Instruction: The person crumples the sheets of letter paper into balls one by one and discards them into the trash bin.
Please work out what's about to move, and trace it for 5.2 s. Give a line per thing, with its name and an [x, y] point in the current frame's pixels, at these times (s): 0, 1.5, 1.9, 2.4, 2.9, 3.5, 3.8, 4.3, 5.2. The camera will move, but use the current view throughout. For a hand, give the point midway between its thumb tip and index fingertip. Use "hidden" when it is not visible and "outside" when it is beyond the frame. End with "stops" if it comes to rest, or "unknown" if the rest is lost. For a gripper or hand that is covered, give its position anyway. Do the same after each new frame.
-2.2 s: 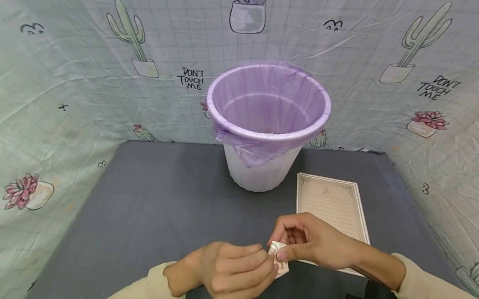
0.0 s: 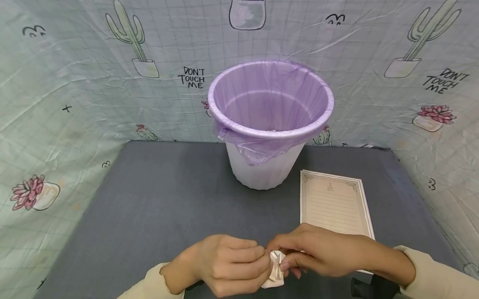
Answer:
crumpled letter paper ball: [275, 269] [270, 248] [268, 230] [268, 239] [273, 229] [274, 222] [275, 223] [277, 217] [276, 222]
left hand: [268, 278] [265, 255] [265, 239] [265, 249] [269, 238] [269, 232] stops
right hand: [275, 270] [265, 245] [260, 229] [267, 234] [271, 225] [272, 220] [271, 220] [275, 217] [273, 223]

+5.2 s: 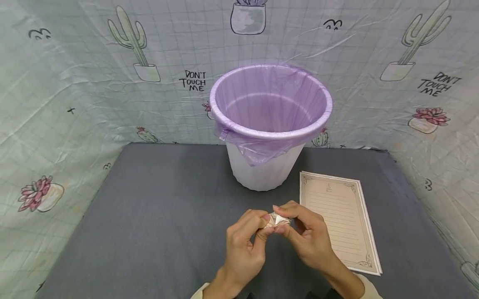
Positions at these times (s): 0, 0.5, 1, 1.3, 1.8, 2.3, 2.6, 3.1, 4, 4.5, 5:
crumpled letter paper ball: [277, 221] [272, 218] [266, 225] [267, 226] [269, 224] [269, 223] [267, 225] [270, 226] [274, 232] [272, 235] [275, 241]
left hand: [272, 231] [271, 228] [264, 233] [262, 232] [268, 233] [267, 227] [267, 229] [268, 228] [272, 240] [270, 242] [270, 247]
right hand: [274, 222] [275, 221] [269, 223] [271, 224] [274, 227] [273, 231] [272, 234] [273, 236] [277, 241] [273, 245] [275, 245]

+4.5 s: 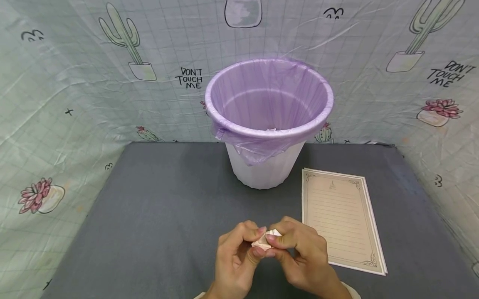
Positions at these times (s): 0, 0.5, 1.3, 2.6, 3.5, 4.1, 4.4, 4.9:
crumpled letter paper ball: [266, 240] [269, 247] [273, 242] [275, 221] [273, 215] [270, 220] [276, 223] [270, 217]
left hand: [264, 247] [264, 252] [264, 248] [265, 224] [267, 214] [262, 217] [267, 224] [261, 217]
right hand: [267, 251] [269, 251] [271, 245] [268, 221] [273, 214] [273, 212] [275, 214] [275, 210]

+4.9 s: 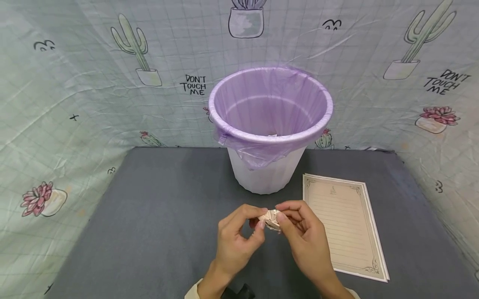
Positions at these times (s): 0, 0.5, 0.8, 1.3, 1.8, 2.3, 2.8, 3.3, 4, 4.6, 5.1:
crumpled letter paper ball: [272, 219] [274, 220] [280, 220] [308, 198] [314, 186] [318, 173] [326, 155] [315, 131] [299, 100] [293, 95] hidden
left hand: [263, 219] [269, 221] [272, 221] [229, 157] [228, 127] [227, 127] [230, 123] [229, 126] stops
right hand: [276, 213] [277, 228] [282, 231] [313, 208] [321, 194] [326, 180] [333, 162] [320, 135] [299, 97] [290, 88] [298, 95]

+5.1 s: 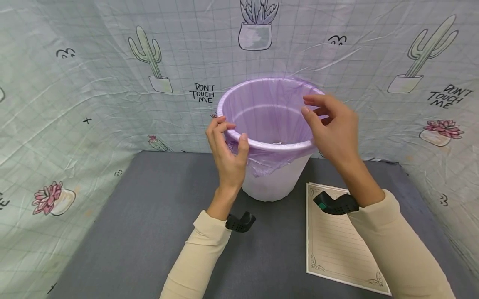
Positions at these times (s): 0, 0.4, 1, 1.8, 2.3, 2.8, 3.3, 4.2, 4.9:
beige lined letter paper sheet: [345, 233] [345, 233] [345, 233] [345, 233] [350, 227] [348, 232] [342, 231] [341, 214] [324, 203]
left hand: [238, 132] [237, 133] [288, 214] [310, 224] [310, 226] [309, 224] [308, 226] [294, 214] [280, 205]
right hand: [304, 103] [326, 121] [365, 181] [370, 218] [360, 219] [353, 221] [345, 217] [324, 203] [331, 200]

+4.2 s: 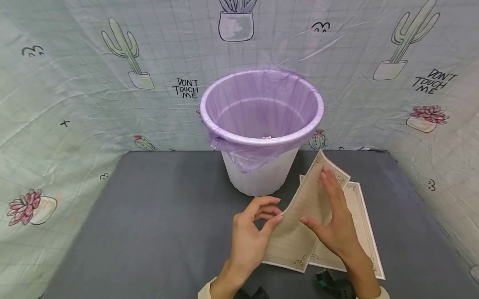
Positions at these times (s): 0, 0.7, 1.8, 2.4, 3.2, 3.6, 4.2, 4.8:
beige lined letter paper sheet: [308, 218] [293, 207] [284, 227] [280, 222] [280, 203] [275, 218] [279, 207] [259, 206]
left hand: [281, 210] [267, 201] [272, 204] [262, 202] [258, 192] [268, 201] [254, 193] [242, 200]
right hand: [311, 197] [319, 193] [293, 215] [296, 214] [308, 207] [289, 221] [301, 214] [271, 233]

